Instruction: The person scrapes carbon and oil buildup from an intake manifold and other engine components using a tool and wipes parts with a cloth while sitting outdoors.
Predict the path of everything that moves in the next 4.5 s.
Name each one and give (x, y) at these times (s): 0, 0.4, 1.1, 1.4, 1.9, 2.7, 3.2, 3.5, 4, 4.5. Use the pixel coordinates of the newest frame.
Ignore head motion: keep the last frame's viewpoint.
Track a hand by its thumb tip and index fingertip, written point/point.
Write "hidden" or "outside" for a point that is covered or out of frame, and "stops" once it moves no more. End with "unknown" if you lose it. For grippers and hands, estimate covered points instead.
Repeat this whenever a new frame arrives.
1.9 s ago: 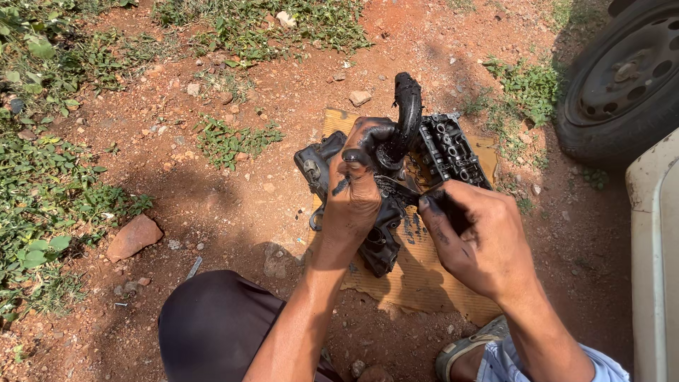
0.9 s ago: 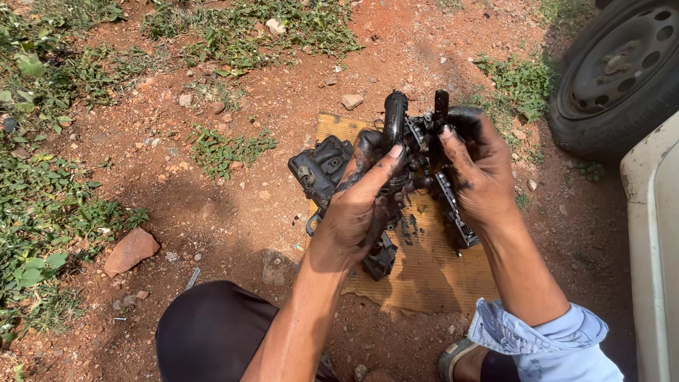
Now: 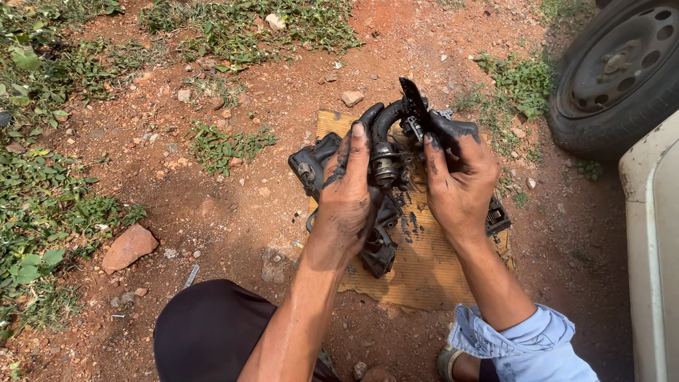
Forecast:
curved black oily metal pipe: (382, 133) (383, 133) (392, 131) (395, 130) (400, 136) (397, 136) (401, 136) (394, 138) (406, 138) (400, 135)
grease-blackened scraper knife: (420, 110) (403, 127) (409, 152) (414, 147) (418, 156) (428, 136) (434, 124) (416, 134) (418, 130) (431, 117)
left hand: (361, 130)/(389, 112) (364, 141)/(397, 134) (361, 144)/(391, 144) (367, 153)/(392, 140) (368, 158)/(393, 147) (376, 160)/(392, 137) (364, 144)/(399, 147) (351, 139)/(396, 145) (366, 137)/(406, 146) (390, 157)/(398, 139)
right hand: (430, 140)/(433, 126) (422, 161)/(419, 138) (437, 171)/(432, 151) (439, 171)/(434, 149) (444, 185)/(437, 169) (447, 171)/(450, 151) (451, 157)/(451, 139) (444, 159)/(443, 140) (439, 155)/(439, 138) (452, 147)/(453, 125)

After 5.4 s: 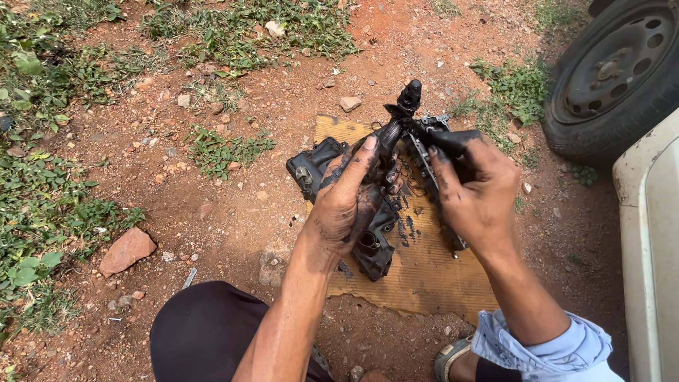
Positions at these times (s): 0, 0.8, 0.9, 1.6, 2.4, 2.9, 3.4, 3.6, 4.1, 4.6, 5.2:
curved black oily metal pipe: (388, 138) (392, 128) (395, 130) (327, 118) (320, 123) (376, 138) (377, 139) (372, 132) (379, 134) (393, 134) (392, 141)
grease-blackened scraper knife: (416, 128) (399, 152) (398, 155) (351, 289) (337, 299) (433, 143) (400, 149) (408, 136) (407, 143) (415, 145) (438, 141)
left hand: (366, 147)/(389, 146) (353, 137)/(391, 142) (355, 137)/(391, 141) (315, 128)/(338, 141) (336, 137)/(341, 136) (362, 154)/(370, 140) (388, 169)/(379, 132) (384, 167)/(339, 112) (386, 170)/(343, 105) (389, 161)/(373, 116) (396, 168)/(363, 113)
right hand: (432, 154)/(430, 139) (420, 167)/(418, 154) (415, 175)/(412, 162) (352, 288)/(343, 261) (361, 317)/(357, 313) (449, 162)/(442, 147) (418, 166)/(416, 150) (426, 156)/(428, 140) (423, 163)/(425, 151) (429, 162)/(428, 151) (447, 155)/(447, 135)

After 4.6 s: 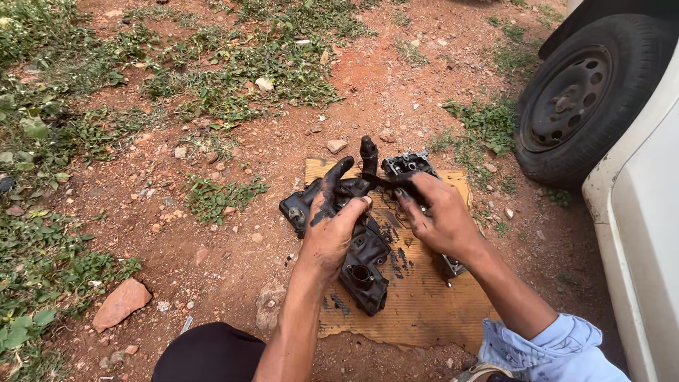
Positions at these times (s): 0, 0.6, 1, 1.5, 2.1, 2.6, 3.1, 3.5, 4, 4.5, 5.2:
curved black oily metal pipe: (366, 175) (367, 182) (361, 177) (362, 175) (362, 172) (324, 173) (361, 199) (388, 215) (394, 204) (389, 198) (386, 208)
grease-blackened scraper knife: (388, 184) (407, 178) (391, 181) (394, 182) (382, 191) (422, 223) (408, 308) (416, 310) (420, 228) (427, 200) (421, 201)
left hand: (364, 200)/(347, 161) (372, 205)/(338, 159) (377, 209)/(326, 155) (382, 214)/(333, 161) (378, 218)/(333, 167) (341, 211)/(295, 166) (372, 221)/(324, 192) (378, 225)/(380, 228) (362, 213)/(379, 206) (363, 208)/(375, 193) (349, 204)/(378, 200)
right hand: (403, 198)/(400, 187) (417, 190)/(414, 173) (406, 196)/(404, 183) (406, 202)/(413, 194) (399, 208)/(391, 207) (423, 206)/(417, 201) (413, 344)/(415, 324) (431, 321)/(409, 305) (431, 254)/(420, 239) (443, 229)/(432, 208) (439, 224)/(432, 203)

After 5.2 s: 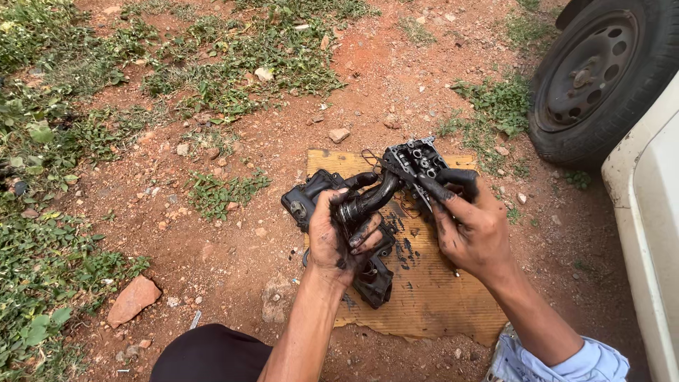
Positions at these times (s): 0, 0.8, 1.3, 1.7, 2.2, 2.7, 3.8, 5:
curved black oily metal pipe: (380, 194) (380, 209) (382, 213) (384, 215) (388, 219) (395, 223) (393, 220) (390, 211)
left hand: (342, 192)/(372, 186) (337, 198)/(372, 193) (335, 200)/(369, 199) (336, 201)/(371, 199) (337, 203)/(368, 207) (348, 208)/(380, 211) (371, 213)/(373, 211) (389, 219)/(379, 211)
right hand: (435, 208)/(426, 188) (439, 214)/(434, 193) (444, 206)/(437, 188) (443, 203)/(437, 185) (439, 187)/(435, 184) (434, 200)/(429, 201) (439, 199)/(444, 192) (434, 200)/(439, 193)

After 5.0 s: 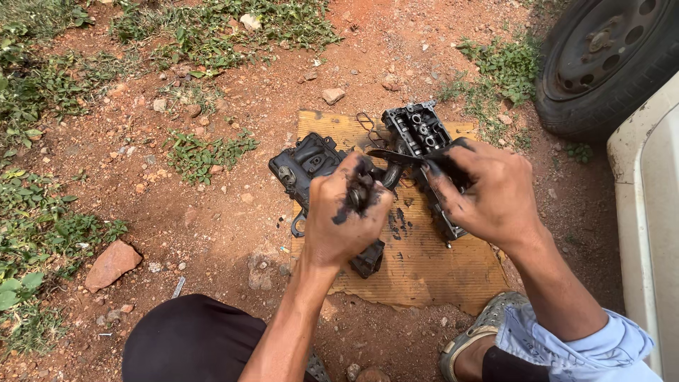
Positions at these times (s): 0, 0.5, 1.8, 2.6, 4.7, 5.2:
curved black oily metal pipe: (388, 180) (394, 185) (381, 161) (382, 161) hidden hidden
grease-blackened scraper knife: (405, 159) (451, 121) (416, 119) (412, 130) hidden hidden
left hand: (386, 190)/(375, 180) (344, 168)/(378, 178) (365, 180)/(398, 187) (369, 182)/(396, 190) unknown
right hand: (436, 169)/(442, 162) (450, 154)/(438, 152) (431, 144)/(424, 153) (432, 153)/(423, 160) unknown

